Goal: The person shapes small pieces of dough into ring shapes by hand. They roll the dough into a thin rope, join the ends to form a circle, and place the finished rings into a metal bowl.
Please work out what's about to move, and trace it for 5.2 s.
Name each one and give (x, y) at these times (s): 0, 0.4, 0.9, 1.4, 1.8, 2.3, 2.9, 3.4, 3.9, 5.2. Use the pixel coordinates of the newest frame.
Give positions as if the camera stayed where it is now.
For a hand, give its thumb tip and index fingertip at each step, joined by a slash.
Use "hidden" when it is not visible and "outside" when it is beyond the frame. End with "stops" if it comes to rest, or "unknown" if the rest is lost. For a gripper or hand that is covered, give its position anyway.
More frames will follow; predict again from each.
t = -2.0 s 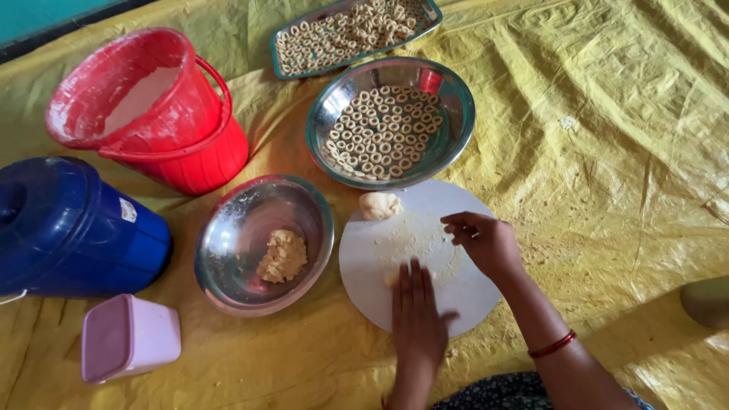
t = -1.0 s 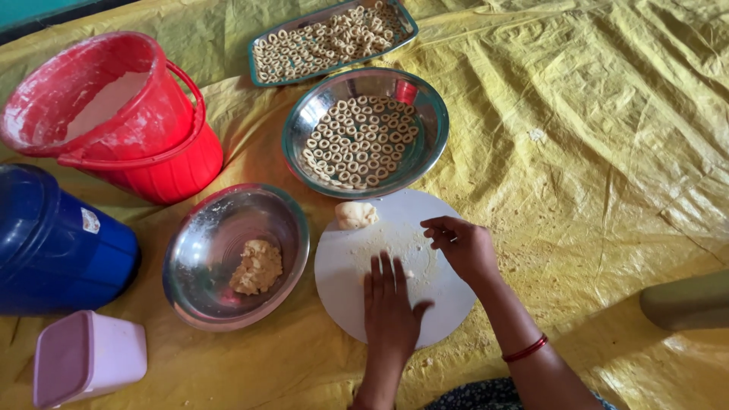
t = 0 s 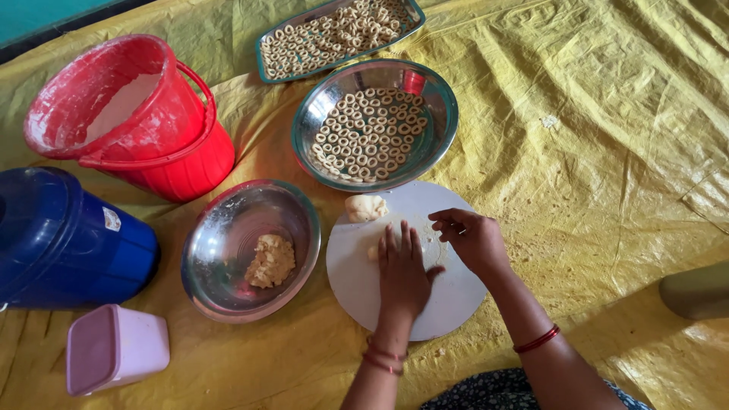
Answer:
rolled dough rope: (375, 252) (373, 250) (382, 266) (393, 244) (403, 252) (399, 256) (398, 252) (399, 247) (401, 246) (400, 258)
left hand: (446, 270)/(410, 231) (449, 267)/(414, 230) (459, 286)/(423, 245) (377, 261)/(375, 230) (396, 267)/(389, 248) (397, 257)/(388, 242) (402, 265)/(390, 237) (399, 262)/(386, 235) (399, 258)/(388, 237) (386, 248)/(383, 236)
right hand: (440, 224)/(434, 217) (442, 226)/(434, 217) (441, 225)/(435, 219) (425, 246)/(418, 232) (435, 244)/(433, 243) (408, 291)/(418, 245) (407, 293)/(419, 240) (416, 270)/(436, 219) (425, 272)/(443, 225) (403, 300)/(419, 243)

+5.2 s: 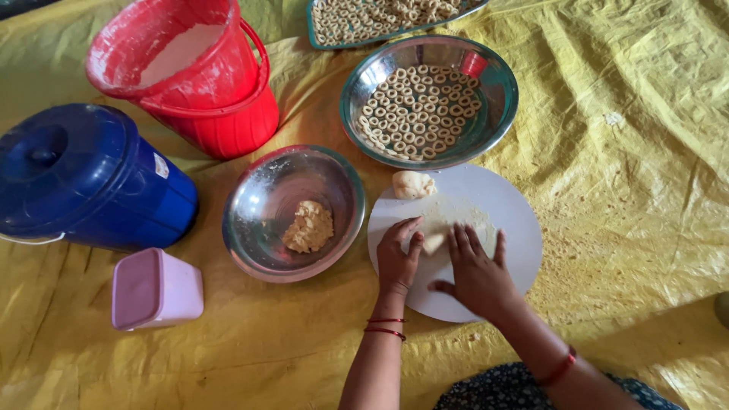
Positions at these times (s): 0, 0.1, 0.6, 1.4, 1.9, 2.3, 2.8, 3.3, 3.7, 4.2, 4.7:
rolled dough rope: (434, 243) (435, 246) (425, 233) (434, 244) (427, 240) (426, 237) (424, 229) (421, 226) (422, 227) stops
left hand: (423, 230)/(419, 218) (421, 229)/(417, 216) (419, 229)/(415, 215) (438, 252)/(415, 211) (421, 246)/(418, 221) (423, 246)/(416, 217) (424, 241)/(414, 216) (419, 234)/(405, 213) stops
right hand: (431, 284)/(453, 230) (431, 285)/(454, 232) (426, 272)/(448, 218) (437, 279)/(465, 225) (435, 279)/(459, 227) (431, 279)/(450, 225) (429, 268)/(443, 215) (433, 272)/(450, 223) (433, 273)/(451, 223) (433, 272)/(457, 223) (444, 259)/(468, 212)

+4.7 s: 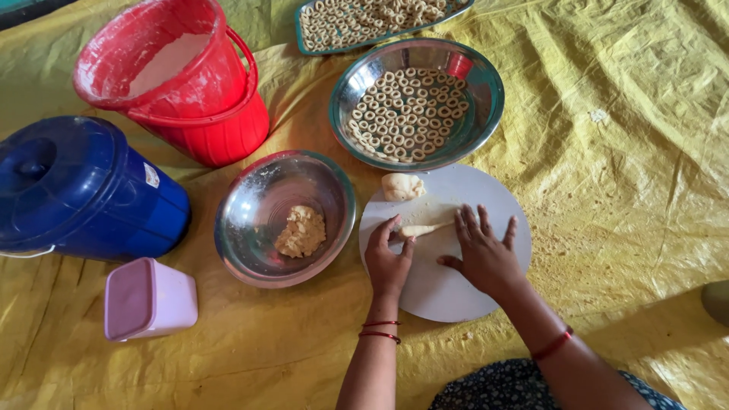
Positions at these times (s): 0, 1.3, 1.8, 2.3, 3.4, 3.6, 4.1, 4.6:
left hand: (412, 238)/(399, 216) (412, 238)/(399, 216) (413, 238)/(399, 216) (414, 238)/(400, 216) (413, 238)/(401, 217) (413, 239)/(401, 216) (420, 248)/(420, 224) (462, 254)/(464, 247)
right hand: (437, 259)/(460, 211) (446, 258)/(468, 212) (439, 267)/(460, 216) (435, 269)/(452, 223) (438, 255)/(454, 209) (454, 238)/(462, 220) (456, 233)/(449, 218) (473, 228)/(474, 223)

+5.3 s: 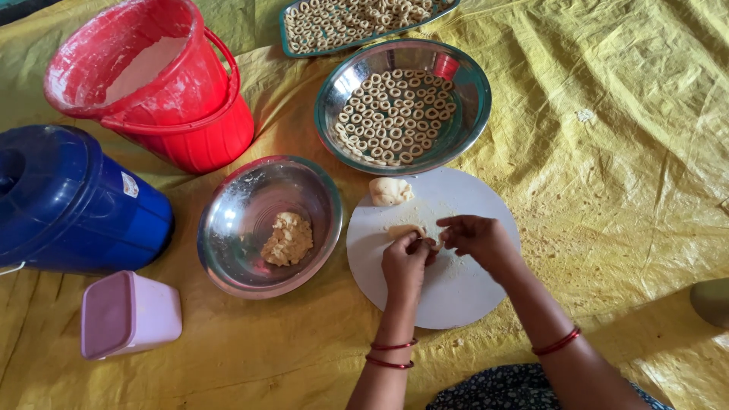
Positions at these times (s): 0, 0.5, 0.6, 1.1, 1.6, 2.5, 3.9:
small dough ring: hidden hidden (433, 242) (436, 248) (436, 254) stops
left hand: (427, 239)/(428, 235) (432, 243)/(434, 242) (432, 243)/(433, 242) (427, 239)/(432, 243) (429, 246)/(434, 250) (433, 252)/(407, 242) (431, 254)/(415, 240)
right hand: (447, 236)/(443, 228) (439, 247)/(437, 239) (439, 249)/(438, 239) (445, 246)/(445, 234) (440, 247)/(436, 227) (442, 244)/(425, 245) (439, 257)/(435, 251)

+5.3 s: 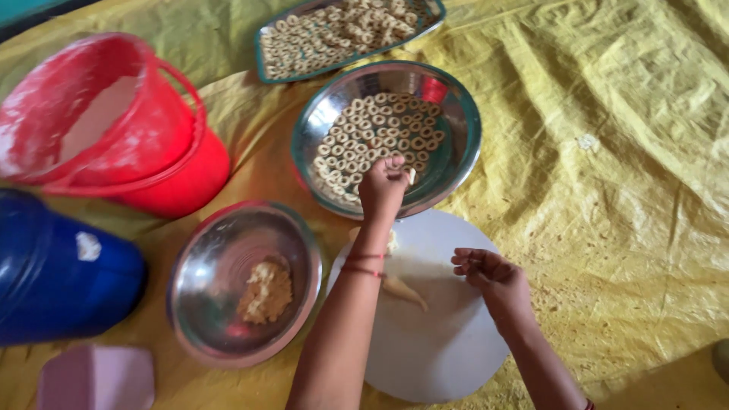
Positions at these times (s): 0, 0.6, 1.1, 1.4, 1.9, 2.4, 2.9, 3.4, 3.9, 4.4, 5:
rolled dough rope: (402, 292) (402, 292) (402, 292) (402, 292) (402, 292) (402, 292) (402, 292) (415, 306) (422, 305) hidden hidden
small dough ring: (410, 175) (436, 126) (435, 138) (435, 146) hidden hidden hidden hidden hidden hidden hidden
left hand: (407, 173)/(401, 163) (437, 124)/(430, 115) (433, 121)/(435, 115) (431, 116)/(431, 116) (427, 123)/(430, 123) (431, 130)/(431, 129) (395, 168)/(396, 156) (410, 293)/(414, 285) (437, 286)/(404, 242) (454, 287)/(411, 250) (451, 282)/(412, 246)
right hand: (469, 275)/(461, 255) (468, 286)/(460, 273) (469, 290)/(462, 281) (468, 290)/(461, 281) (465, 292)/(459, 284) (462, 289)/(457, 284) (466, 274)/(460, 262) (483, 252)/(474, 237) (469, 249)/(461, 238) (473, 253)/(465, 240) (465, 252)/(459, 242)

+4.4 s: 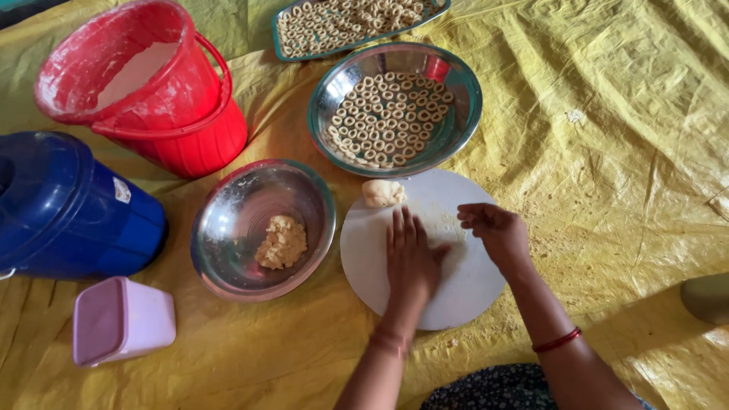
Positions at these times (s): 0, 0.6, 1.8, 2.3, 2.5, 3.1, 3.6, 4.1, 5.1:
rolled dough rope: hidden hidden (417, 247) (420, 245) (420, 245) (412, 246) (403, 248) (395, 249) (397, 259)
left hand: (453, 249)/(414, 216) (450, 245)/(415, 213) (405, 250)/(402, 228) (406, 249)/(408, 235) (405, 248)/(408, 235) (406, 249)/(409, 235) (442, 262)/(428, 226) (456, 284)/(425, 236) (467, 293)/(427, 247)
right hand: (471, 219)/(463, 208) (464, 219)/(457, 211) (436, 252)/(437, 226) (446, 252)/(448, 241) (444, 249)/(445, 247) (428, 256)/(425, 244) (460, 229)/(447, 200) (470, 223)/(467, 198) (462, 226)/(455, 208)

